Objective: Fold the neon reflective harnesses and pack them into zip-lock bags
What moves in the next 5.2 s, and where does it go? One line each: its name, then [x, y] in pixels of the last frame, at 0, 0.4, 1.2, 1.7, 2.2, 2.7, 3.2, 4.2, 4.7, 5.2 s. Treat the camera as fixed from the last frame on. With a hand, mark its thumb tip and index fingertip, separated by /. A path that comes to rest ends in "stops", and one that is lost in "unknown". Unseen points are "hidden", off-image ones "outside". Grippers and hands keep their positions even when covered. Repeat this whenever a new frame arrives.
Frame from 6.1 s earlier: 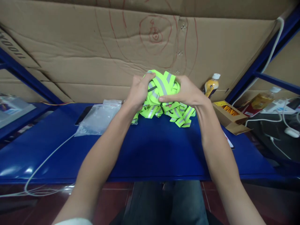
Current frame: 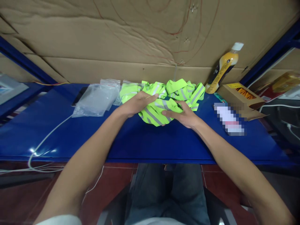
neon reflective harness: [158, 112] [168, 104] [165, 102] [164, 111] [164, 113] [170, 113] [165, 114] [169, 109] [168, 108] [164, 110]
left hand: [162, 95]/[156, 108] [167, 106]/[165, 98] [159, 115]/[157, 100] [157, 113]/[163, 99] [160, 113]/[167, 93] [164, 112]/[172, 102] [161, 117]/[159, 110] [164, 112]/[165, 98] [172, 115]/[170, 93] [163, 114]/[163, 109]
right hand: [162, 112]/[162, 108] [166, 101]/[168, 98] [160, 118]/[165, 90] [157, 124]/[161, 101] [160, 125]/[160, 104] [163, 130]/[169, 120] [168, 117]/[169, 116] [162, 109]/[164, 104] [171, 93]/[171, 102] [158, 113]/[164, 103]

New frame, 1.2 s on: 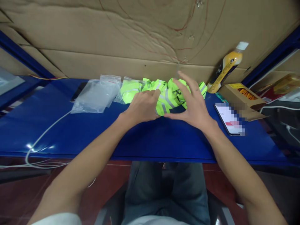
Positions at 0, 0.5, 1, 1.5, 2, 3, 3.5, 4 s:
neon reflective harness: [166, 100] [166, 109] [166, 112] [172, 112] [166, 113] [171, 107] [170, 106] [166, 109]
left hand: [161, 113]/[159, 99] [159, 111]/[165, 98] [162, 112]/[170, 91] [166, 111]/[175, 101] [163, 116]/[160, 109] [166, 111]/[167, 97] [174, 114]/[172, 91] [164, 113]/[165, 107]
right hand: [162, 116]/[168, 89] [158, 123]/[163, 99] [161, 123]/[162, 103] [164, 129]/[171, 118] [169, 116]/[170, 114] [165, 108]/[166, 103] [174, 91]/[173, 100] [160, 111]/[166, 101]

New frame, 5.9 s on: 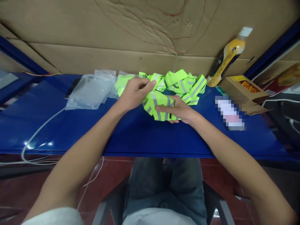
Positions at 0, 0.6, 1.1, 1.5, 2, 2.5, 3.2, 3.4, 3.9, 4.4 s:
neon reflective harness: [159, 106] [153, 113] [156, 101] [157, 100] [165, 106] [168, 108] [157, 109] [159, 112] [162, 103] [158, 101]
left hand: [159, 80]/[141, 92] [166, 91]/[148, 100] [158, 84]/[171, 100] [163, 88]/[166, 99] [168, 108]/[167, 92] [168, 102]/[173, 96] [151, 71]/[170, 94] [165, 86]/[173, 102] [172, 99]/[170, 92] [166, 92]/[150, 94]
right hand: [152, 112]/[155, 107] [155, 130]/[154, 119] [150, 112]/[157, 90] [152, 109]/[157, 103] [157, 112]/[163, 105] [158, 114]/[165, 110] [151, 117]/[150, 102] [152, 121]/[150, 107] [153, 111]/[158, 102] [152, 109]/[163, 101]

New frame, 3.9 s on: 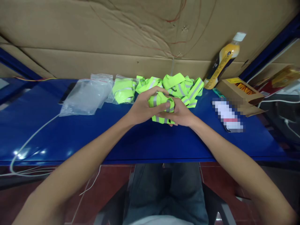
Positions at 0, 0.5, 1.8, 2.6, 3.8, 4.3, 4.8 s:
neon reflective harness: [161, 108] [157, 105] [158, 113] [159, 109] [172, 103] [168, 106] [167, 104]
clear zip-lock bag: [82, 98] [82, 98] [82, 98] [88, 102] [158, 104] [138, 99] [134, 98]
left hand: [171, 103]/[168, 96] [165, 96]/[149, 99] [159, 96]/[163, 100] [103, 76]/[88, 68] [161, 113]/[168, 83] [165, 115]/[167, 93] [165, 109]/[164, 93]
right hand: [152, 116]/[156, 106] [151, 113]/[162, 105] [149, 122]/[154, 114] [153, 119]/[153, 109] [166, 114]/[174, 105] [164, 114]/[172, 108] [160, 111]/[166, 107]

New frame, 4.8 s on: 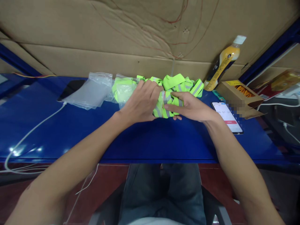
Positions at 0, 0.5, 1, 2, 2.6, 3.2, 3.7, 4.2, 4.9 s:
neon reflective harness: [166, 104] [160, 106] [133, 104] [153, 111] [157, 108] [161, 110] [161, 116] [160, 104] [113, 51]
clear zip-lock bag: [134, 97] [136, 101] [134, 101] [150, 110] [156, 105] [160, 108] [161, 114] [161, 100] [109, 45]
left hand: [165, 110]/[163, 94] [167, 111]/[166, 96] [172, 110]/[166, 97] [155, 76]/[151, 92] [148, 77]/[150, 91] [159, 84]/[158, 90] [164, 90]/[160, 92] [168, 98]/[164, 93] [117, 62]/[94, 39]
right hand: [159, 111]/[166, 107] [162, 111]/[166, 110] [161, 109]/[160, 109] [172, 85]/[181, 86] [173, 84]/[175, 91] [171, 85]/[172, 87] [162, 88]/[167, 93] [162, 92]/[169, 88] [161, 93]/[163, 94]

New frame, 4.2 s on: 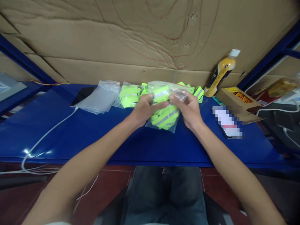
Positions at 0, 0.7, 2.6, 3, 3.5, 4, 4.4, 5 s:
neon reflective harness: [164, 109] [124, 65] [118, 81] stops
clear zip-lock bag: [165, 106] [122, 61] [119, 80] stops
neon reflective harness: [145, 89] [145, 89] [166, 53] [169, 51] [175, 41] [168, 53] [163, 61] [163, 72]
left hand: [171, 104]/[167, 99] [127, 74]/[108, 55] [160, 60]/[149, 43] [171, 57]/[158, 21] [173, 54]/[171, 52] unknown
right hand: [166, 98]/[171, 95] [165, 100]/[166, 100] [171, 50]/[171, 53] [182, 51]/[184, 36] [174, 42]/[183, 32] [161, 51]/[166, 56] [183, 33]/[185, 47] [176, 34]/[173, 52]

